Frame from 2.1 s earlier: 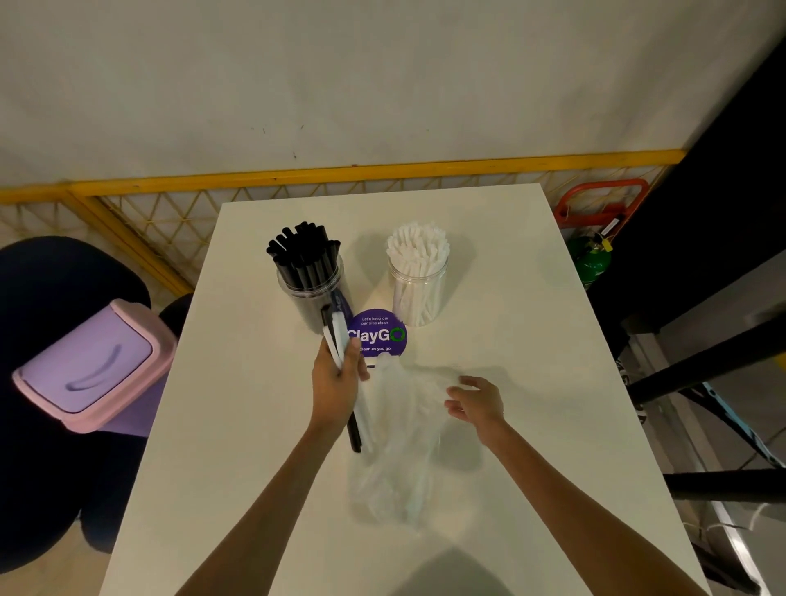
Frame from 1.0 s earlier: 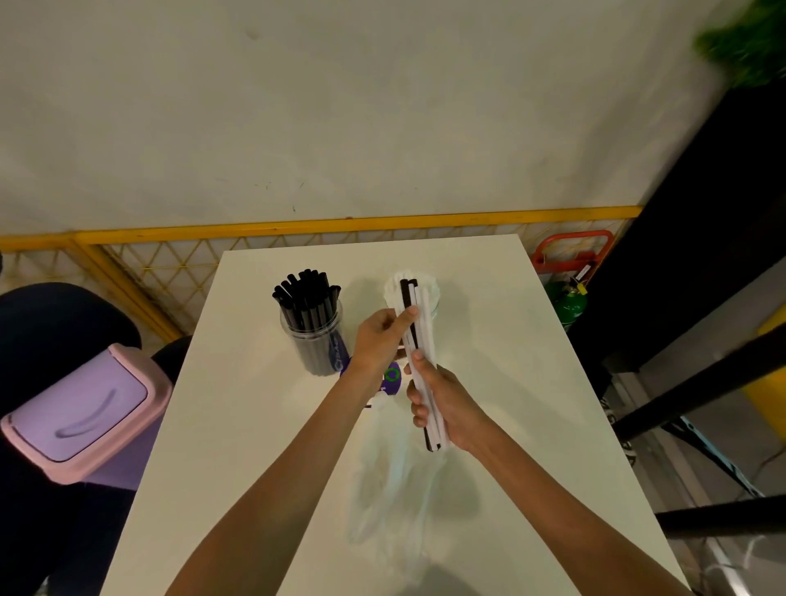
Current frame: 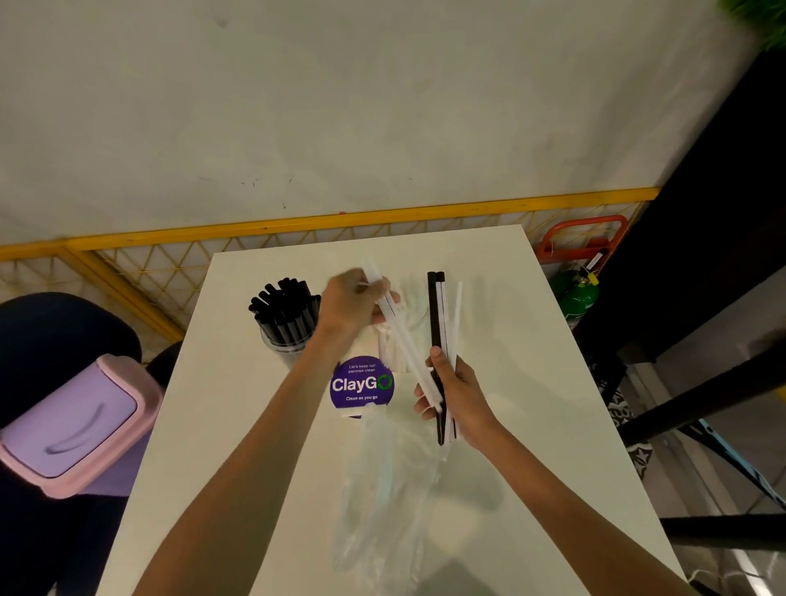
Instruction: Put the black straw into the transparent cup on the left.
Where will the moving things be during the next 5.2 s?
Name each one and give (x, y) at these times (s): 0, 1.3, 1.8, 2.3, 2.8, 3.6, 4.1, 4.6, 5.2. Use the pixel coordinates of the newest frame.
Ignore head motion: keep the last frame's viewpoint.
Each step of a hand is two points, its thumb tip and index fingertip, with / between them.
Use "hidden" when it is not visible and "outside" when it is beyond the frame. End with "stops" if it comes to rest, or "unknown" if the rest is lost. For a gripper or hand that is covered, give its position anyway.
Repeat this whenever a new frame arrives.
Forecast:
bunch of black straws: (437, 356) (444, 333) (443, 334) (443, 333) (454, 335) (458, 333) (468, 329) stops
second bunch of white straws: (451, 344) (454, 326) (452, 325) (451, 328) (443, 324) (374, 224) (376, 230) (356, 241) (372, 257)
left hand: (383, 280)/(385, 283) (402, 283)/(398, 262) (421, 293)/(409, 270) (465, 294)/(438, 290) (447, 300)/(440, 315) (368, 194)/(362, 183) (373, 206)/(370, 196) (350, 214)/(344, 209) (365, 235)/(353, 223)
right hand: (432, 347)/(424, 368) (439, 323)/(431, 344) (436, 325)/(425, 341) (432, 338)/(433, 351) (431, 340)/(438, 345) (451, 327)/(436, 335) (463, 322)/(446, 331) (459, 323)/(442, 331) (456, 322)/(440, 329)

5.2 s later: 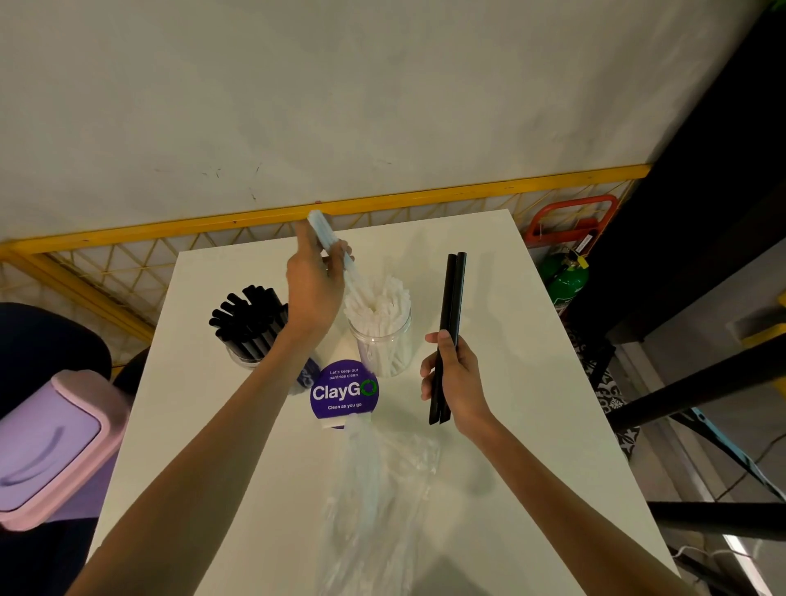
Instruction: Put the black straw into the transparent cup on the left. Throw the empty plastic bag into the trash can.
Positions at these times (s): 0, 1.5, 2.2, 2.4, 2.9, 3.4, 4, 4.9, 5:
bunch of black straws: (448, 337) (413, 343) (264, 354) (173, 279) (159, 252) (187, 285) hidden hidden hidden
left hand: (335, 238)/(321, 223) (377, 277)/(366, 254) (247, 306)/(211, 254) (141, 250)/(68, 203) (135, 222)/(73, 173) (177, 260)/(132, 212) (240, 300)/(248, 288) (263, 321)/(252, 282) (260, 338)/(262, 302)
right hand: (440, 330)/(424, 339) (405, 334)/(384, 346) (274, 356)/(255, 386) (300, 340)/(274, 362) (309, 332)/(289, 347) (309, 340)/(292, 353) (312, 336)/(294, 349) (343, 362)/(327, 371) (360, 375)/(346, 382)

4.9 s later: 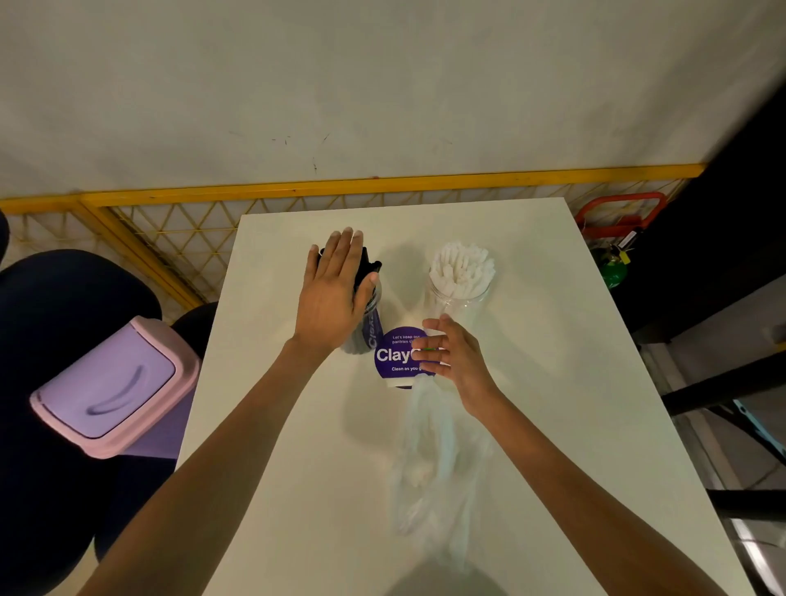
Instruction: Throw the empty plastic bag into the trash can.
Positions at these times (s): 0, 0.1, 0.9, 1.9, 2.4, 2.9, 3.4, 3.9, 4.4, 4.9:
clear plastic bag: (438, 469) (438, 469) (454, 472) (438, 414) (424, 411) (393, 419) (326, 403) (228, 391) (185, 384) (165, 370)
purple trash can swing lid: (107, 382) (107, 382) (107, 382) (107, 382) (107, 382) (107, 382) (107, 382) (107, 382) (107, 382) (97, 366)
left hand: (376, 268)/(356, 234) (381, 281)/(373, 251) (443, 467)/(415, 442) (428, 479)/(435, 440) (402, 445)/(408, 448) (418, 430)/(391, 407) (326, 415)/(305, 374) (205, 402)/(211, 391) (167, 378)/(160, 370) (157, 378)/(157, 371)
right hand: (438, 316)/(420, 324) (452, 329)/(436, 335) (486, 416)/(501, 424) (429, 404)/(422, 388) (438, 411)/(433, 367) (399, 459)/(377, 443) (318, 353)/(312, 384) (203, 351)/(199, 391) (157, 332)/(177, 353) (180, 340)/(182, 349)

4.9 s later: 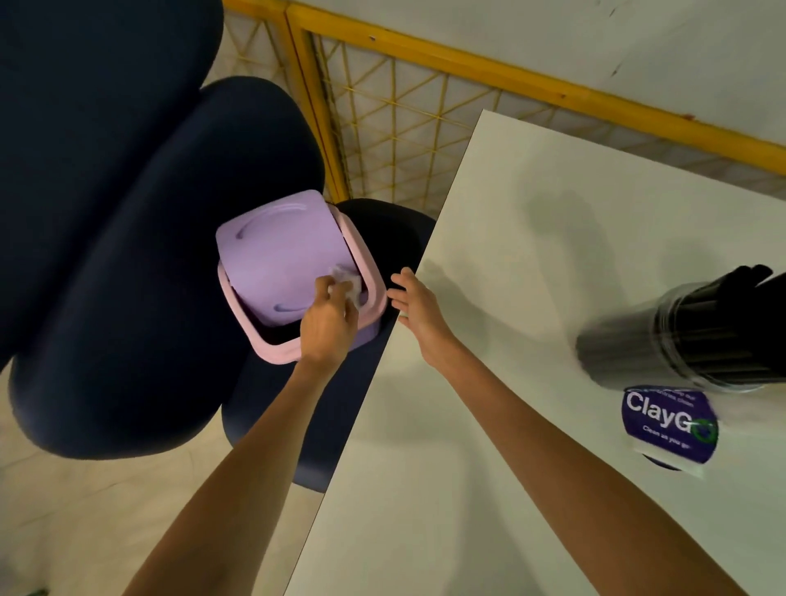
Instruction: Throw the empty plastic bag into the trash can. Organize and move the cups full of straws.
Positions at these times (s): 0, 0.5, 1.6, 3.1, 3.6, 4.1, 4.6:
purple trash can swing lid: (286, 258) (284, 245) (303, 264) stops
clear cup of white straws: (755, 412) (755, 412) (755, 412) outside outside outside outside
left hand: (347, 301)/(345, 290) (366, 294)/(361, 289) outside outside outside (758, 396)/(767, 401) (646, 365)/(608, 339)
right hand: (399, 276)/(387, 281) (438, 285)/(421, 284) outside outside outside outside outside/(750, 350)

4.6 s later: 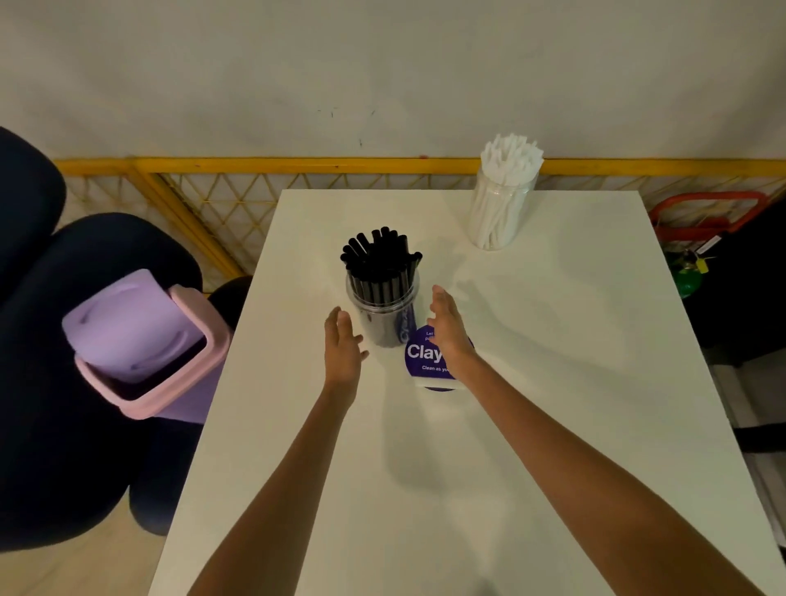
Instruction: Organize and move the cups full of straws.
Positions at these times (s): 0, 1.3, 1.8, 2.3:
clear cup of black straws: (383, 288) (432, 191) (433, 185) (434, 183)
left hand: (345, 311)/(342, 307) (399, 186)/(410, 189) (400, 182)/(406, 183) (404, 186)/(409, 190)
right hand: (433, 288)/(434, 285) (458, 196)/(457, 194) stops

